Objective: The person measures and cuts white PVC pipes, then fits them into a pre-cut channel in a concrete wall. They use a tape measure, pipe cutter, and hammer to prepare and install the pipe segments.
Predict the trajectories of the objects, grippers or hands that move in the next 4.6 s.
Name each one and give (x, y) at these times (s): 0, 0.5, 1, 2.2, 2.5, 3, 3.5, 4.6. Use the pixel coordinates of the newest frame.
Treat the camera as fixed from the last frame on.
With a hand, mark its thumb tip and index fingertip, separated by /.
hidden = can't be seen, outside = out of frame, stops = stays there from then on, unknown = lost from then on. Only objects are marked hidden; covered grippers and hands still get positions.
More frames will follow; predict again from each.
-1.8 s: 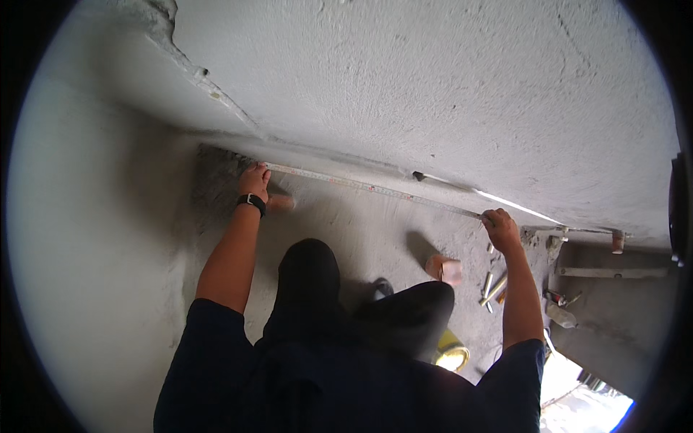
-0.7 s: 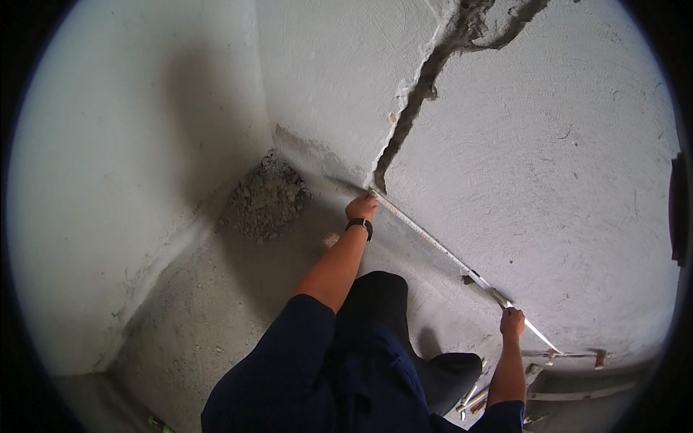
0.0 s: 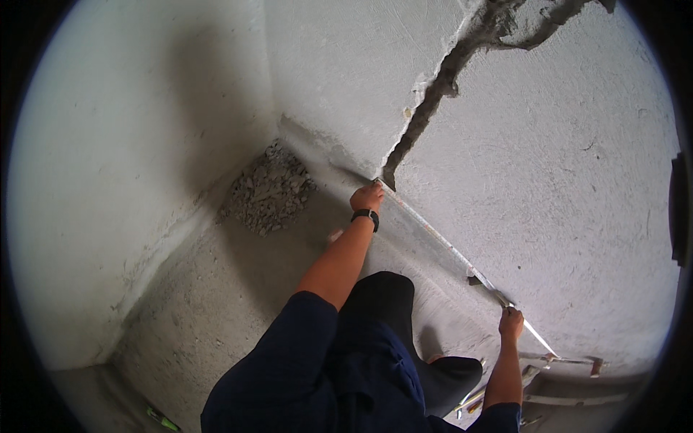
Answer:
left hand: (378, 182)/(378, 185) (380, 181)/(378, 184) (377, 185)/(374, 193) (360, 164)/(358, 165) stops

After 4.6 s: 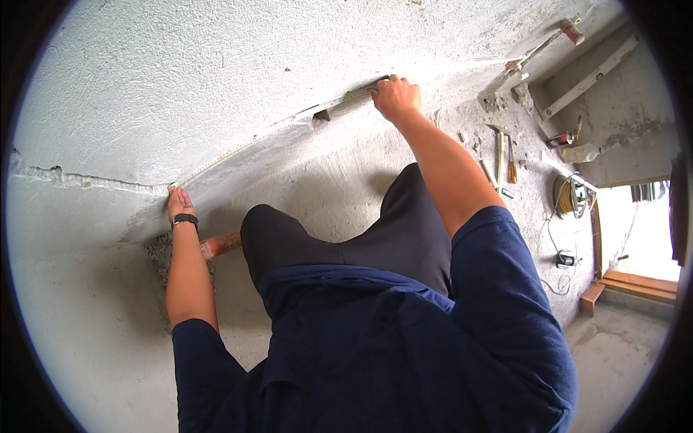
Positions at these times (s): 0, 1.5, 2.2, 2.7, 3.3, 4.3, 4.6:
green tape measure: (279, 124) (288, 130) (556, 251) hidden hidden hidden hidden
yellow and green paint can: hidden (517, 269) (517, 269) (517, 269) (533, 264) (534, 252) (547, 241)
white PVC pipe with elbow fitting: (574, 176) (574, 176) (574, 176) (574, 176) (574, 176) (574, 176) (596, 172)
left hand: (171, 189)/(174, 188) (171, 192)/(171, 191) (469, 206)/(473, 200) (486, 208)/(479, 211) (521, 230)/(505, 218) (532, 210)/(524, 205) (553, 180)/(554, 167)
right hand: (372, 94)/(383, 91) (374, 105)/(382, 103) (544, 248)/(559, 227) (551, 330)/(559, 324) (511, 250)/(507, 249) (515, 264)/(510, 266) (570, 205)/(567, 207)

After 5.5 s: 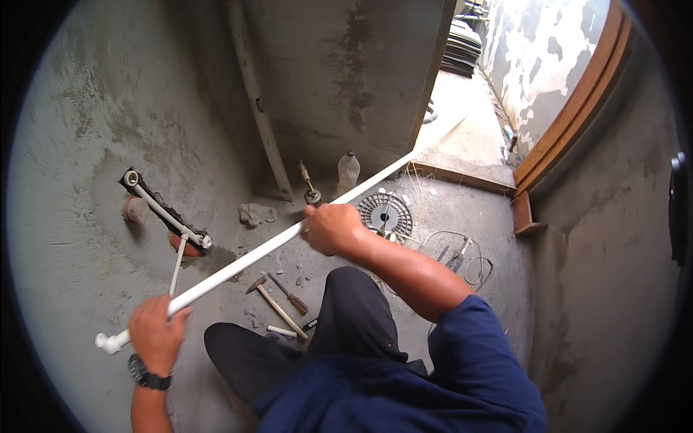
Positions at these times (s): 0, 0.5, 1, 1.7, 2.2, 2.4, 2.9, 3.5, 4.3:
green tape measure: hidden hidden hidden (188, 293) (168, 349) (166, 351) (168, 350) (198, 338) (195, 332)
white PVC pipe with elbow fitting: (303, 226) (196, 327) (160, 349) (187, 347) (182, 354) (183, 351) (186, 339) (240, 302) (230, 302)
left hand: (182, 313)/(169, 304) (141, 339)/(148, 333) (137, 326)/(144, 314) (139, 366)/(146, 341) (143, 372)/(155, 353) (145, 374)/(155, 354) (137, 376)/(152, 362) (123, 370)/(137, 368) (129, 371)/(136, 358)
right hand: (313, 229)/(320, 223) (255, 296)/(262, 278) (134, 351)/(94, 327) (271, 261)/(272, 256) (226, 305)/(233, 297) (229, 305)/(235, 297) (242, 300)/(246, 294) (283, 285)/(284, 278) (282, 275)/(284, 268)

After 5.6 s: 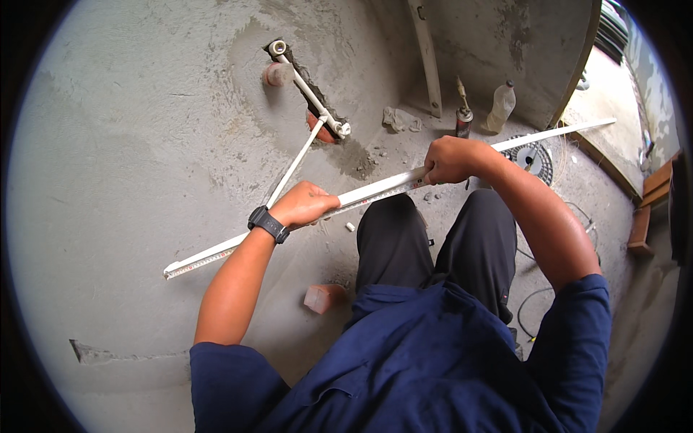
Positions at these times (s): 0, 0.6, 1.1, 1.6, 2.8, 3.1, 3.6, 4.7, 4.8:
green tape measure: (341, 209) (387, 240) (531, 247) (504, 288) stops
white PVC pipe with elbow fitting: (390, 183) (393, 142) (394, 146) (410, 140) (432, 145) (450, 92) (449, 106) (448, 118) (447, 118)
yellow pipe cutter: hidden hidden (560, 327) (560, 327) (575, 237) (423, 152) (415, 141) (407, 162) (408, 163)
left hand: (337, 202)/(326, 215) (320, 168)/(311, 170) (308, 176)/(295, 184) (293, 183)/(285, 195) (394, 157)/(382, 158) (416, 93)/(395, 94) (405, 111)/(390, 113) (418, 137)/(393, 124) (417, 137)/(394, 124)
right hand: (431, 182)/(434, 177) (411, 231)/(421, 208) (520, 252)/(528, 245) (534, 290)/(544, 291) (560, 261)/(559, 244) (413, 184)/(415, 164) (404, 164)/(405, 143) (394, 189)/(399, 172) (393, 193)/(398, 176)

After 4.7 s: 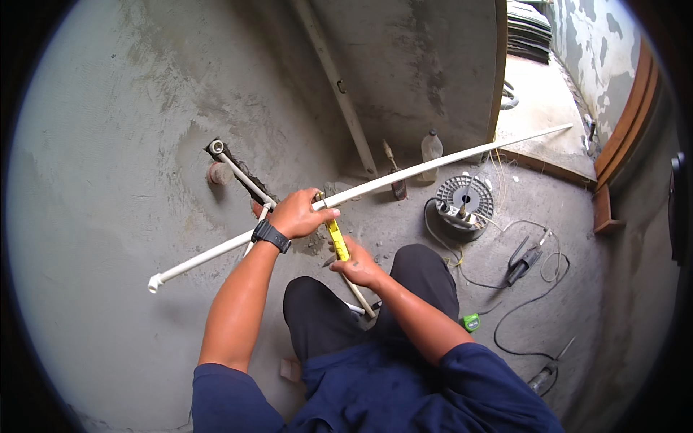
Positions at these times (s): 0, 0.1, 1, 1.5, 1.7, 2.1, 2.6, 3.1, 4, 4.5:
white PVC pipe with elbow fitting: (363, 189) (363, 190) (362, 202) (360, 197) (368, 200) (379, 186) (362, 186) (296, 242) (289, 249) (276, 285)
yellow pipe cutter: (336, 236) (337, 237) (340, 245) (344, 239) (349, 242) (347, 236) (394, 274) (523, 330) hidden hidden
left hand: (337, 214)/(317, 206) (337, 214)/(318, 206) (341, 226)/(322, 214) (346, 216)/(328, 205) (355, 216)/(337, 210) (352, 204)/(341, 199) (347, 196)/(334, 196) (356, 229)/(343, 229) (400, 209)/(395, 204) (353, 234)/(355, 235)
right hand: (330, 262)/(334, 246) (330, 265)/(334, 249) (332, 264)/(343, 267) (336, 260)/(347, 267) (340, 262)/(351, 272) (339, 253)/(350, 263) (397, 293)/(394, 289) (512, 336)/(519, 336) (460, 184)/(462, 173) (452, 170)/(450, 174)

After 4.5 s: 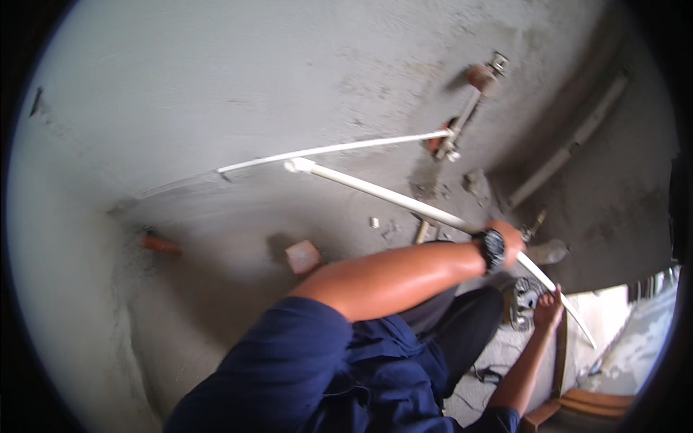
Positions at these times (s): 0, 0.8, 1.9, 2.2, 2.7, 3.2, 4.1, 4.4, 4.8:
white PVC pipe with elbow fitting: (401, 199) (278, 162) (395, 154) (478, 211) (525, 313) (581, 385) (469, 407) (473, 405) (562, 289)
plain white PVC pipe length: (558, 294) (547, 283) (551, 346) (570, 336) (573, 355) stops
left hand: (507, 254)/(503, 254) (352, 238)/(351, 231) (471, 289)/(466, 283) (501, 358)/(496, 354) (461, 432)/(458, 426) (490, 418)/outside (428, 173)/(438, 159) (441, 196)/(450, 181) (487, 320)/(501, 271)
right hand: (559, 288)/(555, 288) (558, 282)/(556, 286) (475, 364)/(479, 364) (509, 352)/(510, 351) (540, 336)/(524, 325) (637, 345)/(637, 331) (476, 386)/(491, 373) (479, 383)/(489, 372) (561, 311)/(581, 275)

